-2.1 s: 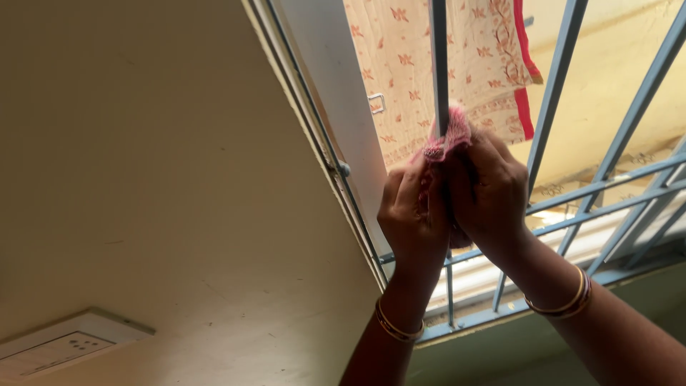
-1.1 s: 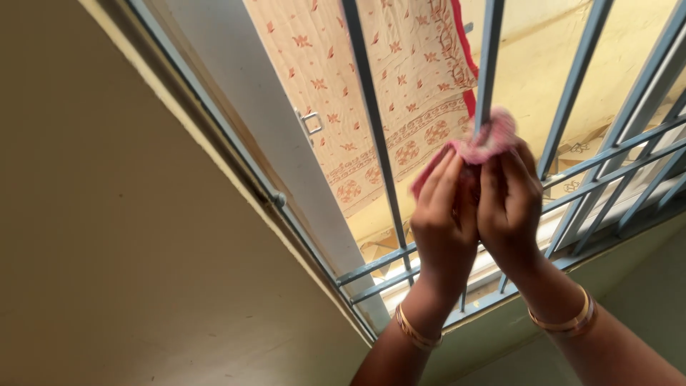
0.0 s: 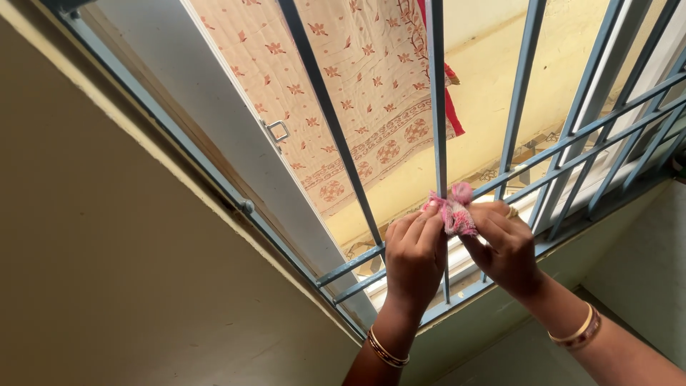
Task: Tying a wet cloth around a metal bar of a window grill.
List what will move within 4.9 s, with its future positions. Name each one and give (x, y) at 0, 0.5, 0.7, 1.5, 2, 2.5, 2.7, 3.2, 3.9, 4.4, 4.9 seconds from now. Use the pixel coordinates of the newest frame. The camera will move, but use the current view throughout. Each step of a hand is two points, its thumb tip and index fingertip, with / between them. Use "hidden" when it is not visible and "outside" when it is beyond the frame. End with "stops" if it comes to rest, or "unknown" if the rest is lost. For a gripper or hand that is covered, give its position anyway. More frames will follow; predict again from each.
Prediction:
pink and white cloth: (452, 211) (446, 209) (459, 199) (499, 180) (483, 192) (450, 219) (448, 217) (462, 216) (438, 229) (450, 252) (450, 230)
left hand: (447, 223)/(443, 212) (455, 228)/(446, 211) (460, 217)/(458, 193) (495, 197)/(494, 175) (467, 228)/(474, 206) (443, 237)/(437, 223) (445, 238)/(442, 231) (443, 232)/(434, 232) (437, 235)/(433, 220) (437, 276)/(444, 258) (421, 255)/(417, 231)
right hand: (455, 225)/(460, 214) (458, 217)/(459, 198) (475, 198)/(477, 179) (521, 177)/(525, 154) (486, 210)/(500, 182) (452, 219)/(457, 219) (445, 228)/(446, 213) (466, 230)/(464, 206) (450, 230)/(443, 220) (461, 271)/(460, 263) (432, 256)/(429, 240)

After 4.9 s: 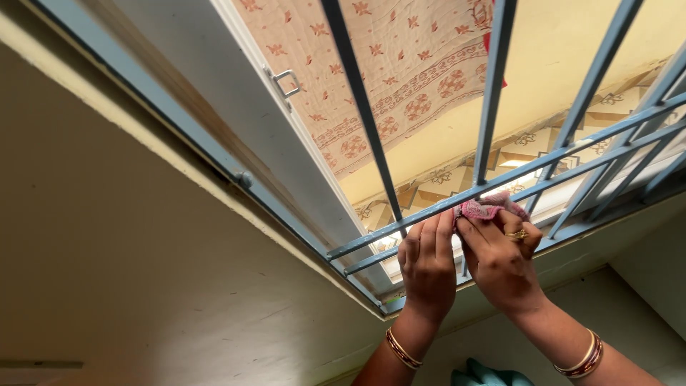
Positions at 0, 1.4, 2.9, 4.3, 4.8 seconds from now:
pink and white cloth: (485, 209) (369, 225) (344, 287) (405, 275) (413, 288)
left hand: (449, 234)/(447, 207) (386, 247)/(382, 237) (373, 323)/(346, 290) (394, 272)/(390, 263) (407, 298)/(404, 290)
right hand: (460, 235)/(459, 217) (401, 237)/(401, 235) (361, 293)/(349, 278) (408, 275)/(405, 270) (419, 299)/(416, 286)

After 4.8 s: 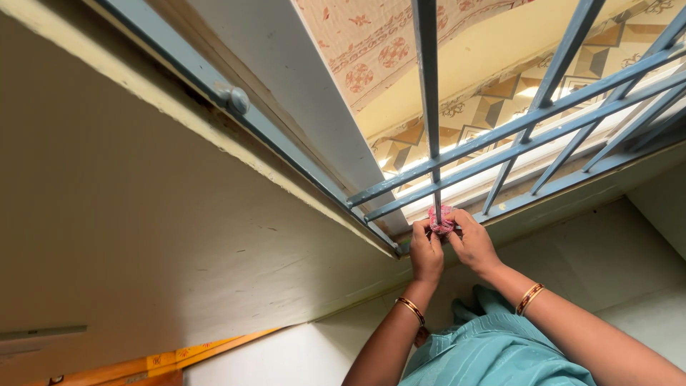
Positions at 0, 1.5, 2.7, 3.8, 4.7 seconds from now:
pink and white cloth: (442, 220) (449, 202) (527, 142) (476, 206) (466, 219)
left hand: (434, 230)/(431, 223) (442, 207)/(441, 201) (500, 146)/(503, 129) (473, 215)/(472, 205) (467, 234)/(466, 225)
right hand: (448, 230)/(446, 217) (458, 204)/(450, 192) (528, 147)/(541, 129) (481, 210)/(486, 204) (473, 231)/(477, 228)

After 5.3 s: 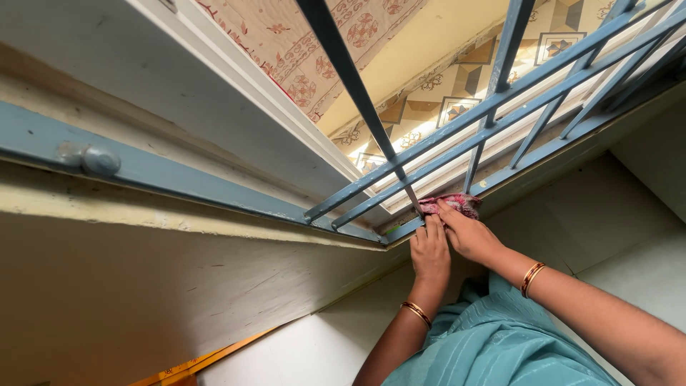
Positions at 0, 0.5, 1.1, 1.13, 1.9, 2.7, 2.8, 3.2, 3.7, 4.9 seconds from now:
pink and white cloth: (450, 205) (440, 203) (441, 212) (440, 212) (407, 221) (399, 225) (403, 227) (380, 219) (375, 220) (348, 236)
left hand: (440, 236)/(432, 213) (446, 216)/(440, 205) (434, 228)/(436, 218) (434, 228)/(436, 219) (416, 240)/(411, 228) (413, 246)/(406, 235) (416, 247)/(413, 245) (387, 250)/(386, 233) (393, 259)/(380, 243) (359, 280)/(346, 261)
right hand: (447, 229)/(438, 208) (471, 229)/(454, 205) (451, 232)/(444, 224) (451, 232)/(443, 223) (441, 259)/(421, 236) (423, 248)/(406, 235) (423, 248)/(413, 240) (401, 227)/(389, 215) (385, 238)/(379, 226) (371, 231)/(355, 227)

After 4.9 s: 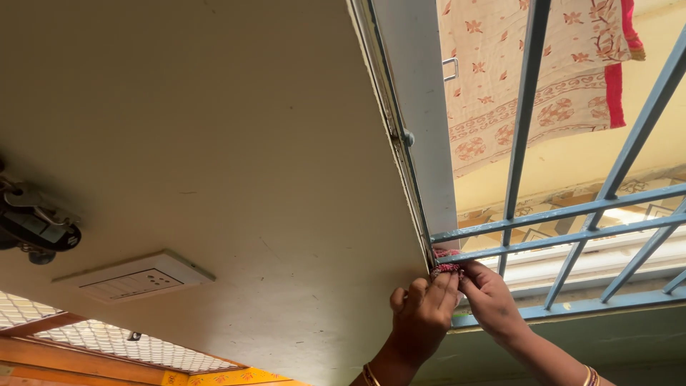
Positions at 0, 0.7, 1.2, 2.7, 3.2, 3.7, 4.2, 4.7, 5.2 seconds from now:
pink and white cloth: (446, 265) (451, 264) (483, 234) (385, 154) (412, 219) (424, 234) (455, 243) (461, 232) (518, 250)
left hand: (456, 291)/(452, 271) (468, 295)/(470, 270) (463, 266)/(465, 250) (415, 207)/(397, 177) (418, 258)/(416, 235) (441, 269)/(433, 254) (458, 278)/(447, 250) (468, 267)/(463, 249) (538, 284)/(517, 261)
right hand: (458, 276)/(444, 269) (470, 278)/(464, 268) (518, 235)/(540, 221) (394, 155)/(379, 112) (426, 219)/(404, 194) (436, 236)/(429, 227) (476, 248)/(485, 239) (489, 266)/(470, 241) (548, 278)/(559, 234)

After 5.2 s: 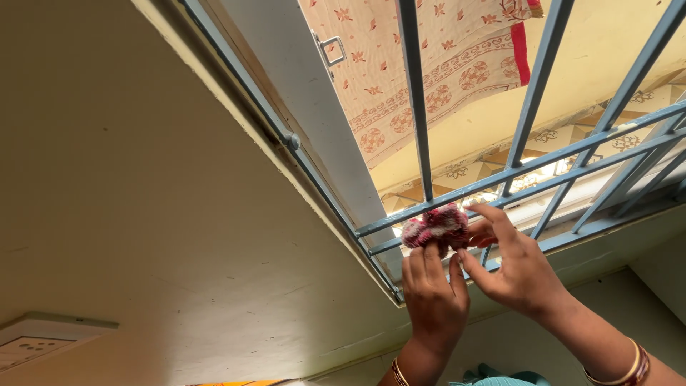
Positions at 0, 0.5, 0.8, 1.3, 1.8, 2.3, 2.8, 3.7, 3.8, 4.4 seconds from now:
pink and white cloth: (436, 229) (444, 222) (431, 203) (425, 215) (419, 222) (423, 223) (464, 190) (458, 182) (448, 185) (413, 201)
left hand: (456, 259)/(436, 240) (459, 263)/(418, 234) (433, 218)/(421, 206) (438, 215)/(414, 208) (437, 221)/(409, 215) (435, 234)/(420, 237) (472, 200)/(465, 189) (466, 201)/(455, 197) (444, 206)/(439, 201) (416, 216)/(406, 213)
right hand: (463, 253)/(470, 209) (485, 238)/(493, 229) (438, 215)/(437, 199) (434, 218)/(436, 213) (426, 222)/(432, 218) (446, 230)/(443, 212) (476, 193)/(477, 186) (490, 195)/(493, 174) (479, 192)/(482, 183) (453, 213)/(442, 203)

